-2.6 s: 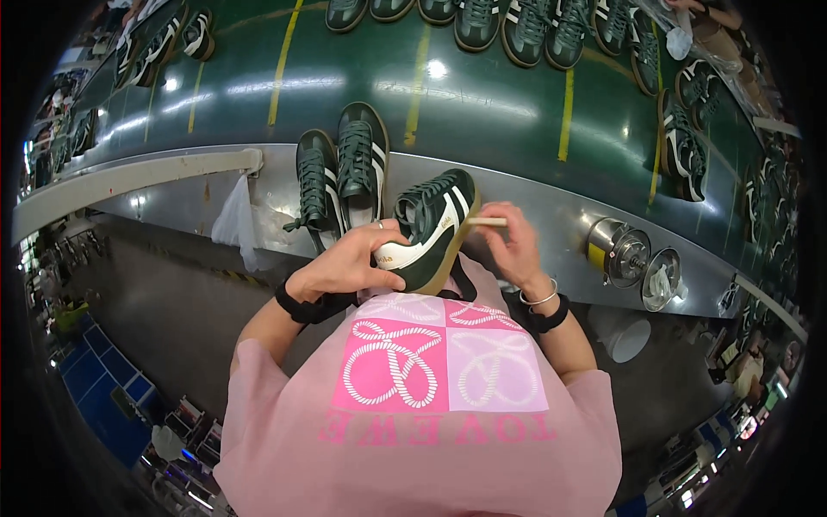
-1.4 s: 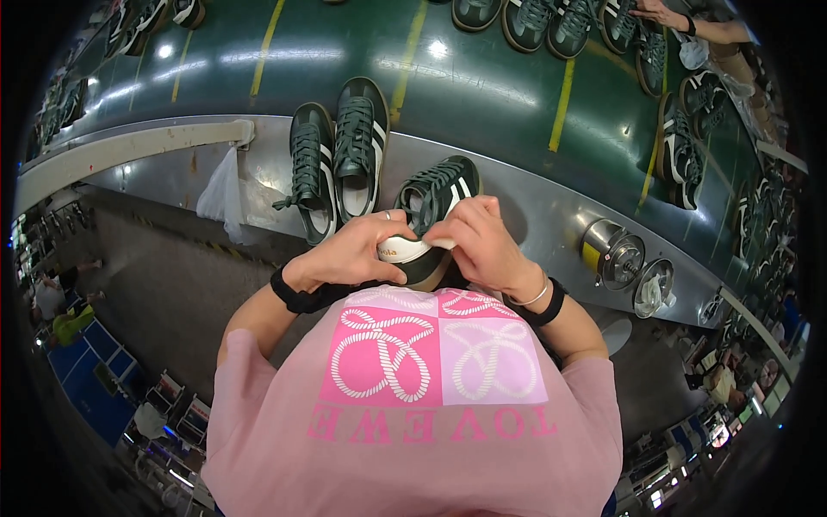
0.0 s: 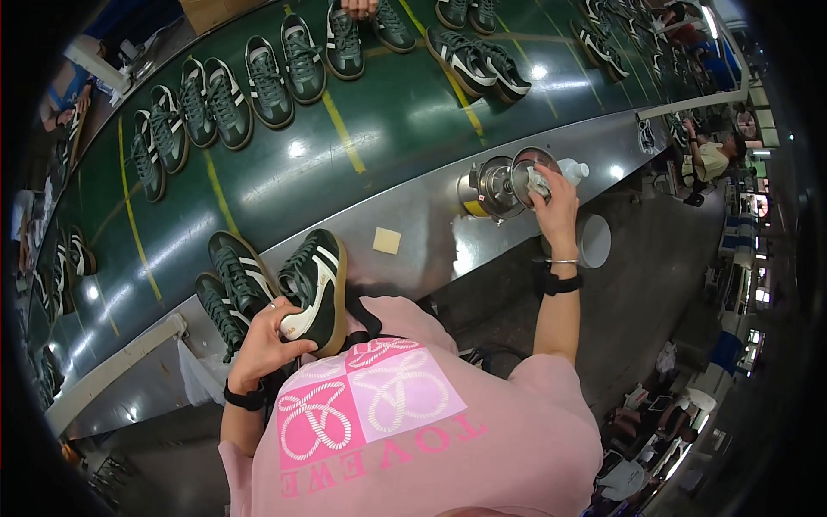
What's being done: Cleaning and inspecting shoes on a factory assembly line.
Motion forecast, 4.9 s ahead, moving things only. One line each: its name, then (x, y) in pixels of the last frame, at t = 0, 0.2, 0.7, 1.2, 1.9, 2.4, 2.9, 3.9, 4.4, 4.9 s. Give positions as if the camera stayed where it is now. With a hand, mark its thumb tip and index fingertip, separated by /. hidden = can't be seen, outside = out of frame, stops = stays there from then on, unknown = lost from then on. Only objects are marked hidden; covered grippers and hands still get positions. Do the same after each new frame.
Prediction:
green sneaker with white stripes: (314, 291) (316, 292) (312, 287) (314, 290) (321, 285) (304, 277) (317, 292) (315, 306) stops
white cleaning cloth: (538, 182) (531, 173) (535, 170) (557, 177) (538, 186) (587, 190) (547, 181) (297, 314) (307, 308) (311, 304)
left hand: (314, 351)/(305, 318) (315, 352)/(305, 320) (314, 349)/(303, 317) (315, 349)/(302, 316) (311, 342)/(300, 314) (274, 321)/(274, 312) (297, 331)/(289, 293) (322, 346)/(314, 322) (326, 347)/(320, 322) (329, 348)/(324, 323)
right hand: (542, 187)/(550, 169) (533, 179)/(538, 171) (532, 184)/(538, 168) (558, 170)/(562, 167) (527, 182)/(530, 175) (578, 169)/(571, 162) (511, 161)/(500, 148) (327, 306)/(307, 307) (335, 301)/(316, 305) (338, 300)/(317, 303)

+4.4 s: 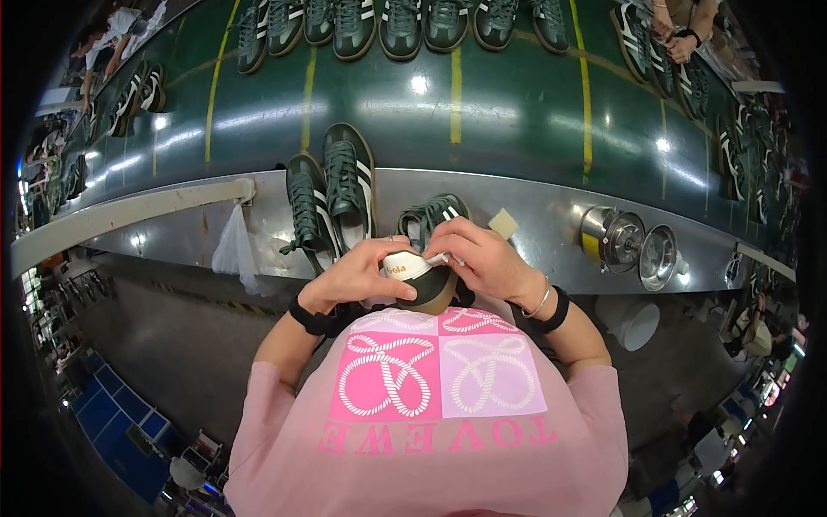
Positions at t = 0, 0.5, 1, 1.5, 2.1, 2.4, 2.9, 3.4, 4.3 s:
green sneaker with white stripes: (425, 252) (428, 254) (429, 252) (443, 251) (459, 257) (464, 258) (457, 255) stops
white cleaning cloth: (439, 258) (445, 257) (452, 251) (491, 256) (454, 260) (469, 264) (463, 268) (484, 272) (483, 270)
left hand: (414, 297)/(419, 270) (416, 300)/(422, 272) (420, 302)/(425, 270) (446, 310)/(447, 266) (455, 306)/(468, 264) (458, 301)/(472, 262) (451, 306)/(458, 265) stops
right hand: (447, 259)/(431, 254) (451, 260)/(433, 253) (454, 257)/(442, 249) (490, 255)/(483, 239) (484, 271)/(462, 257) (490, 271)/(470, 258) (484, 272)/(469, 258) (489, 279)/(478, 264) (498, 275)/(482, 262)

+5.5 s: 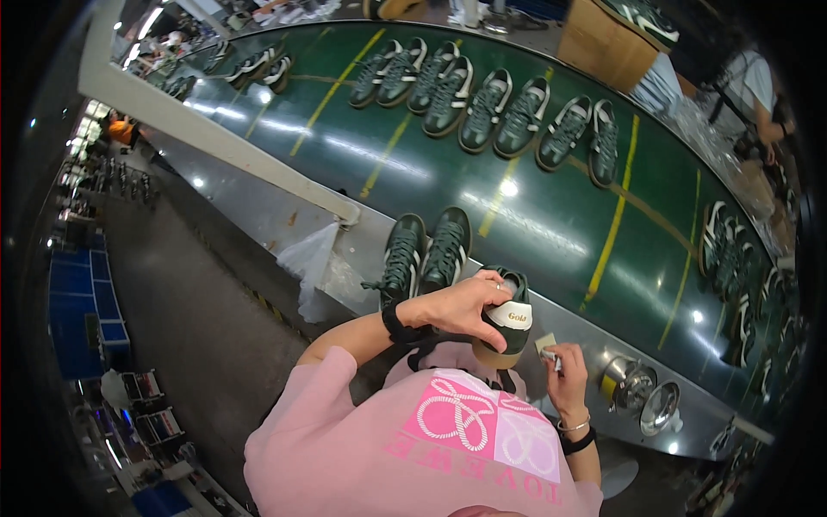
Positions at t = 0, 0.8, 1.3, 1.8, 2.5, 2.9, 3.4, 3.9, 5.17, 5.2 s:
green sneaker with white stripes: (505, 317) (321, 39) (305, 42) stops
white cleaning cloth: (553, 358) (550, 304) (566, 343) (573, 358) stops
pair of green sneakers: (388, 72) (388, 72) (388, 72) (388, 72) (388, 72) (390, 71) (384, 64) (443, 37) (243, 251) (242, 249)
pair of green sneakers: (441, 88) (441, 88) (441, 88) (441, 88) (441, 88) (444, 96) (458, 59) (628, 123) (309, 252) (306, 250)
green sneaker with white stripes: (402, 265) (402, 265) (402, 265) (413, 263) (435, 275) stops
green sneaker with white stripes: (446, 255) (446, 255) (446, 255) (453, 279) (472, 279) stops
left hand: (498, 352)/(497, 316) (375, 110)/(362, 99) (429, 309)/(416, 274) (431, 307)/(426, 284) (413, 80)/(398, 59) (421, 75)/(406, 58) (406, 68)/(393, 57) (475, 51)/(451, 46) (233, 289)/(237, 282) (232, 284)/(235, 278)
right hand: (548, 359)/(550, 349) (549, 307)/(549, 299) (560, 346)/(562, 338) (550, 291)/(548, 279) (494, 94)/(490, 83) (458, 77)/(448, 62) (481, 56)/(476, 51) (656, 163)/(659, 152) (324, 285)/(330, 278) (319, 279)/(326, 271)

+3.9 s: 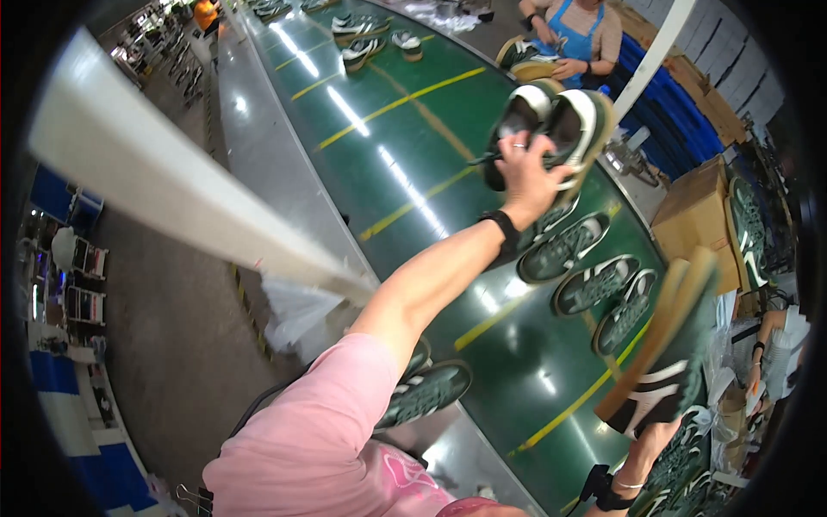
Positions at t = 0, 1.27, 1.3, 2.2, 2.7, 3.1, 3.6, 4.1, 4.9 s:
pair of green sneakers: (549, 136) (219, 233) (221, 230) (276, 216) stops
pair of green sneakers: (665, 346) (277, 286) (275, 281) (304, 268) stops
left hand: (571, 175)/(551, 153) (189, 264)/(195, 261) (190, 257)/(195, 256) (197, 261)/(201, 257) (184, 384)/(187, 379) (159, 407)/(161, 404) (168, 399)/(171, 396) (164, 341)/(167, 338) (316, 390)/(328, 389)
right hand: (662, 398)/(671, 382) (271, 332)/(281, 327) (270, 322)/(281, 317) (252, 308)/(253, 303) (267, 313)/(270, 287) (279, 322)/(282, 307) (283, 313)/(290, 311) (276, 311)/(282, 308) (381, 437)/(389, 431)

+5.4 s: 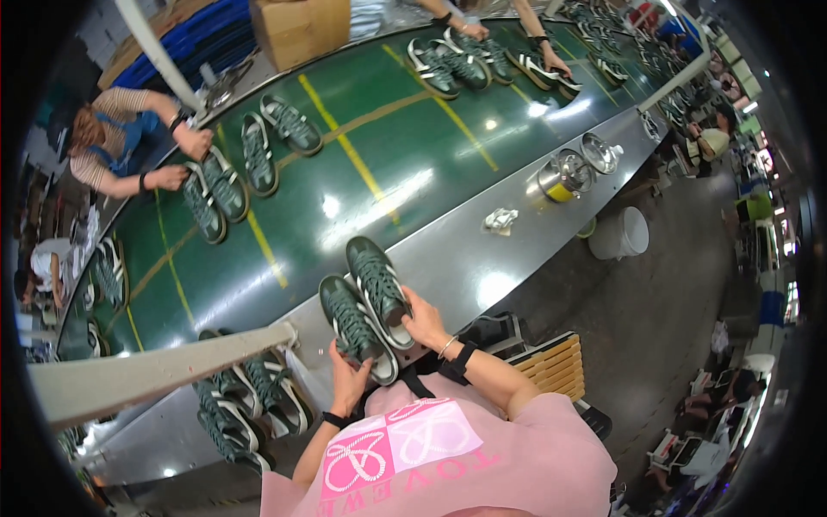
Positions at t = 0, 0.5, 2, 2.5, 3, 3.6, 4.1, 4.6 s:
white cleaning cloth: (500, 221) (500, 221) (457, 198) (456, 202) (457, 198) (449, 187) (447, 191) (454, 197)
green sneaker with white stripes: (355, 328) (376, 295) (448, 182) stops
green sneaker with white stripes: (380, 292) (405, 264) (414, 220) stops
left hand: (366, 361)/(341, 341) (363, 332)/(346, 307) (471, 184)/(461, 177) (456, 182)/(455, 179) (463, 193)/(458, 181) (436, 174)/(429, 168) (444, 173)/(443, 170) (443, 172)/(450, 169)
right hand: (406, 314)/(409, 283) (443, 281)/(436, 258) (469, 189)/(463, 182) (475, 185)/(465, 181) (475, 178)/(468, 179) (485, 179)/(480, 177) (466, 185)/(463, 166) (470, 181)/(462, 181)

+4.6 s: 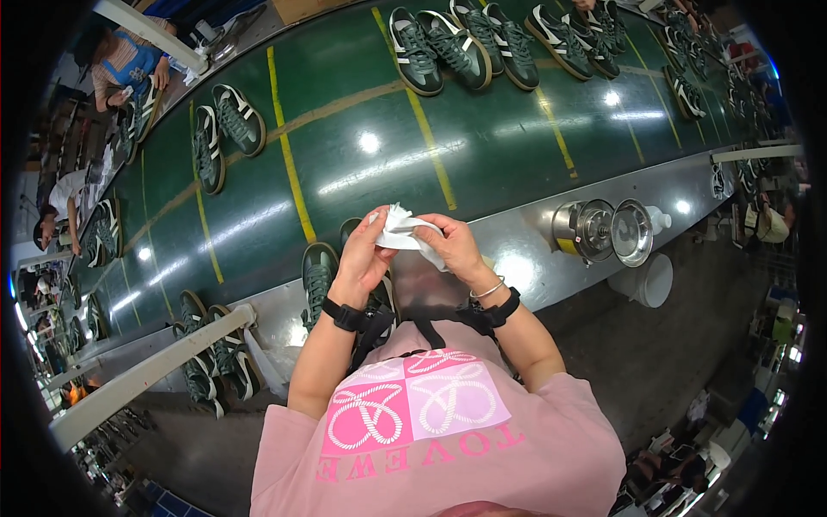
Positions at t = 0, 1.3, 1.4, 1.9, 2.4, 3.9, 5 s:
white cleaning cloth: (406, 233) (419, 216) (420, 215) (426, 216) (426, 216) (420, 209) (428, 211)
left hand: (377, 216)/(391, 210) (409, 214)/(411, 204) (406, 211)/(411, 201) (405, 209)/(419, 203) (410, 209)/(416, 199) (404, 208)/(412, 202) (419, 211)/(421, 209)
right hand: (416, 230)/(411, 223) (424, 211)/(418, 206) (422, 211)/(419, 203) (423, 207)/(422, 201) (420, 206)/(422, 196) (422, 209)/(427, 193) (428, 203)/(431, 182)

